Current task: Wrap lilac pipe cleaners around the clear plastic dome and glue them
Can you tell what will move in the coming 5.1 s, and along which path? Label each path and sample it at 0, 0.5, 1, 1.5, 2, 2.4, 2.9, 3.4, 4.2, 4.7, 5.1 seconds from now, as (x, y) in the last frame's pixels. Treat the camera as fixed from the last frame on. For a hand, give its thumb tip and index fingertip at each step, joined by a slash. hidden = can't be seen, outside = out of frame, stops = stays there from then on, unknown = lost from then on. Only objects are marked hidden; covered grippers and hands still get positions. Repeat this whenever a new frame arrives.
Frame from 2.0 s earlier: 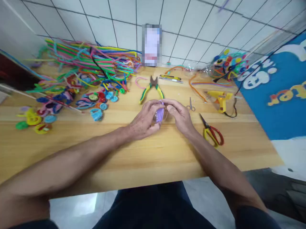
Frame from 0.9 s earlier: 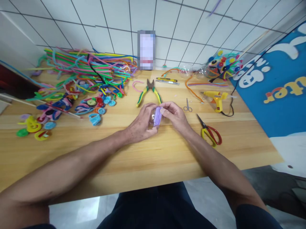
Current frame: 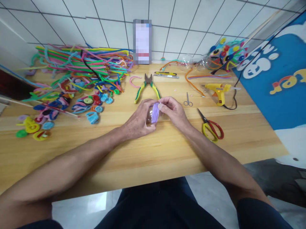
left hand: (154, 124)/(159, 103) (154, 125)/(159, 103) (155, 126)/(159, 104) (158, 125)/(159, 103) (158, 122)/(157, 102) (157, 123)/(158, 103) (157, 116)/(157, 106) (156, 118)/(155, 103) (156, 120)/(157, 103) stops
right hand: (156, 105)/(158, 103) (156, 104)/(159, 103) (157, 104)/(159, 103) (157, 104)/(159, 103) (156, 105)/(159, 104) (157, 105)/(159, 102) (156, 108)/(160, 102) (153, 110)/(157, 103) (157, 105)/(157, 104) (160, 104)/(159, 103) (162, 104)/(163, 109)

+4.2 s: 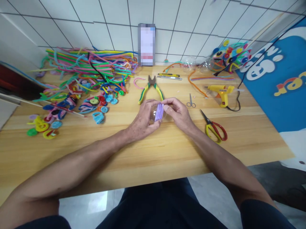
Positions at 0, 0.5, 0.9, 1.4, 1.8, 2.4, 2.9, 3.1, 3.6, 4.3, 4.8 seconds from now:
left hand: (159, 121)/(161, 104) (159, 123)/(163, 106) (159, 123)/(164, 106) (159, 122)/(163, 105) (159, 122)/(165, 106) (160, 122)/(165, 106) (159, 121)/(164, 105) (160, 121)/(165, 105) (160, 124)/(161, 106) (160, 128)/(161, 102) (160, 121)/(161, 103)
right hand: (161, 106)/(161, 104) (164, 105)/(163, 104) (167, 105)/(167, 109) (165, 109)/(167, 107) (166, 108)/(167, 106) (166, 108)/(167, 108) stops

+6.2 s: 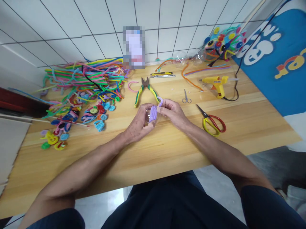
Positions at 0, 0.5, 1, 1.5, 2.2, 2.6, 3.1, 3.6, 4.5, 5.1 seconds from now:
yellow hot glue gun: (217, 83) (217, 83) (217, 83) (217, 83) (218, 81) (215, 78) (180, 97) (175, 99) stops
left hand: (156, 122)/(154, 107) (155, 121)/(153, 106) (155, 119)/(153, 105) (155, 118)/(153, 105) (156, 119)/(155, 105) (154, 116)/(152, 103) (152, 115)/(150, 102) stops
right hand: (157, 109)/(159, 109) (170, 96)/(173, 101) (207, 98)/(211, 102) (222, 104)/(223, 115) (215, 89)/(220, 86) (213, 86)/(214, 85) (173, 104)/(178, 101) (172, 106)/(175, 102) (174, 106)/(172, 101) (175, 107)/(172, 102)

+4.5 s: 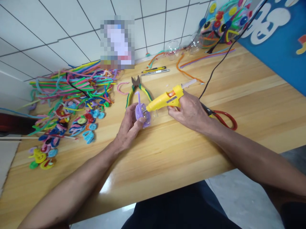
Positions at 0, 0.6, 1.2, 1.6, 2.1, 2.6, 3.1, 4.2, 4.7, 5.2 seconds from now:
yellow hot glue gun: (167, 99) (168, 99) (168, 99) (168, 99) (171, 98) (221, 71) (212, 75) stops
right hand: (170, 105)/(167, 99) (171, 106)/(167, 100) (171, 106)/(167, 101) (169, 105)/(166, 100) (170, 105)/(169, 101) (216, 78)/(220, 75) (205, 90)/(206, 88) (139, 98)/(141, 96) (134, 96)/(142, 99) (135, 95)/(139, 98)

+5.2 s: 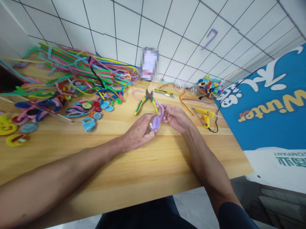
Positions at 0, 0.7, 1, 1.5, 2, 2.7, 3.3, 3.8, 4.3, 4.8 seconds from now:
right hand: (165, 107)/(158, 109) (161, 106)/(162, 111) (161, 103)/(161, 110) (162, 103)/(164, 106) (164, 104)/(163, 112) (160, 108)/(163, 115) (159, 122)/(159, 122) (156, 126)/(159, 123) (157, 123)/(161, 122) (156, 122)/(160, 121)

